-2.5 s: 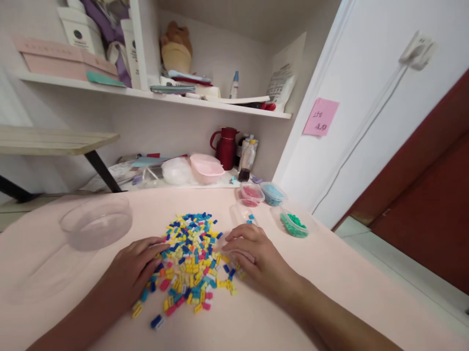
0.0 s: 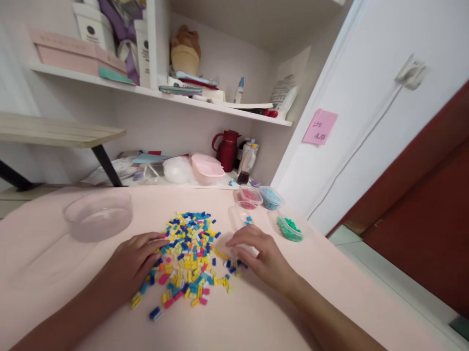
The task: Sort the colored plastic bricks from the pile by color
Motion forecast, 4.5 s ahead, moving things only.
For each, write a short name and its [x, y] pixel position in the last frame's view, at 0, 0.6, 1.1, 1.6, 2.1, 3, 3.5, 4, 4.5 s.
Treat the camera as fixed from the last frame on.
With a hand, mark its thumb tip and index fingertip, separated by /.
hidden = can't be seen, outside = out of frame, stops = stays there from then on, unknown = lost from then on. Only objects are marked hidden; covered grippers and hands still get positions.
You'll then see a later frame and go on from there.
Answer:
right hand: [235, 250]/[228, 247] [214, 293]/[210, 279] [213, 295]/[213, 280] [212, 287]/[216, 280] [259, 219]/[256, 209] [222, 271]/[207, 274] [213, 290]/[207, 274] [217, 279]/[202, 275] [212, 285]/[203, 277]

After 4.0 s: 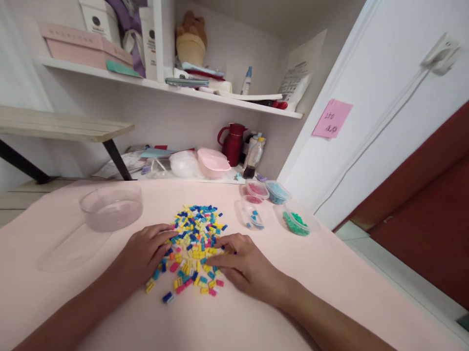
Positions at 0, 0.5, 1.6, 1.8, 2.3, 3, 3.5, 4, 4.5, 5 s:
teal plastic brick: hidden hidden [218, 271] [217, 272] [240, 231] hidden hidden hidden hidden hidden
right hand: [224, 269]/[210, 264] [220, 273]/[211, 266] [224, 273]/[216, 266] [223, 274]/[216, 271] [248, 234]/[242, 232] [258, 224]/[249, 222] [223, 276]/[205, 282] [229, 256]/[225, 251] [227, 274]/[220, 261] [233, 271]/[228, 262]

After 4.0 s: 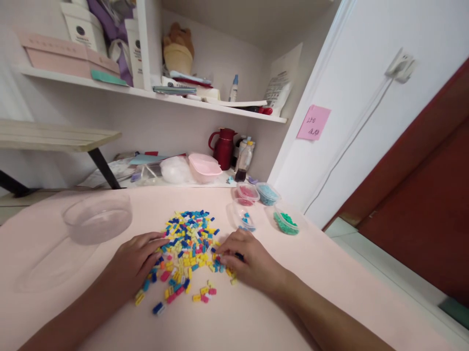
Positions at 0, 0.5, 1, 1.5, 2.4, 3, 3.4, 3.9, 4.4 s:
teal plastic brick: hidden [214, 274] [214, 274] [214, 274] [214, 274] [214, 274] [213, 275] [226, 251] [259, 210]
right hand: [221, 261]/[216, 257] [220, 279]/[212, 266] [225, 276]/[220, 267] [222, 276]/[215, 273] [261, 210]/[259, 202] [224, 262]/[219, 261] [213, 282]/[212, 272] [230, 253]/[226, 249] [261, 213]/[256, 208]

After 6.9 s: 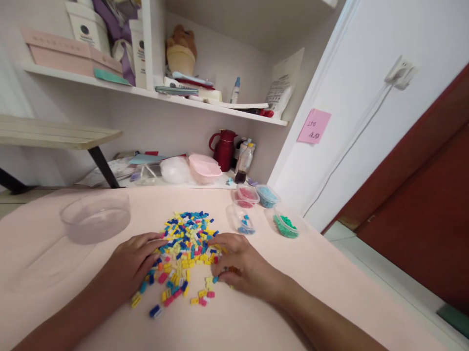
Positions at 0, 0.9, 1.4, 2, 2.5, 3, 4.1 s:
right hand: [219, 278]/[217, 279] [241, 236]/[233, 233] [175, 296]/[163, 292] [198, 286]/[189, 273] [201, 279]/[194, 279] [197, 277]/[189, 274] [207, 270]/[197, 267]

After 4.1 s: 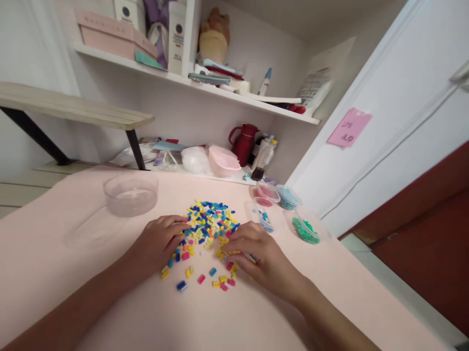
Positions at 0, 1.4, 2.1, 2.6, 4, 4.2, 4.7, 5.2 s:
left hand: [181, 234]/[192, 228] [180, 232]/[188, 227] [178, 224]/[185, 224] [176, 215]/[184, 216] [178, 221]/[188, 212] [179, 226]/[193, 223] [172, 223]/[185, 221] [175, 225]/[188, 225]
right hand: [232, 255]/[223, 251] [255, 226]/[241, 219] [277, 244]/[264, 234] [298, 293]/[292, 258] [296, 292]/[290, 260] [298, 275]/[286, 264] [204, 252]/[193, 255] [214, 242]/[200, 241]

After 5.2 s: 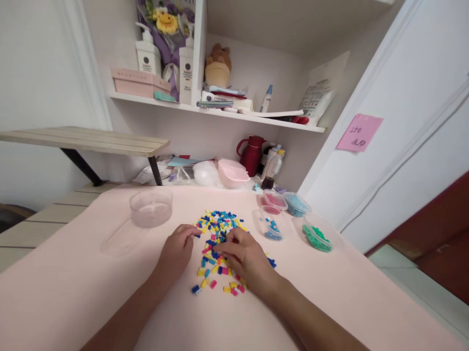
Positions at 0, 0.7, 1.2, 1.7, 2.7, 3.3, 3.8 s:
teal plastic brick: hidden [216, 264] [229, 248] hidden hidden hidden hidden
teal plastic brick: hidden hidden hidden hidden hidden [220, 268] [259, 218]
right hand: [226, 253]/[214, 251] [222, 266]/[212, 263] [232, 249]/[230, 246] [286, 210]/[284, 202] [218, 276]/[209, 273] [226, 266]/[217, 266] [263, 220]/[257, 219]

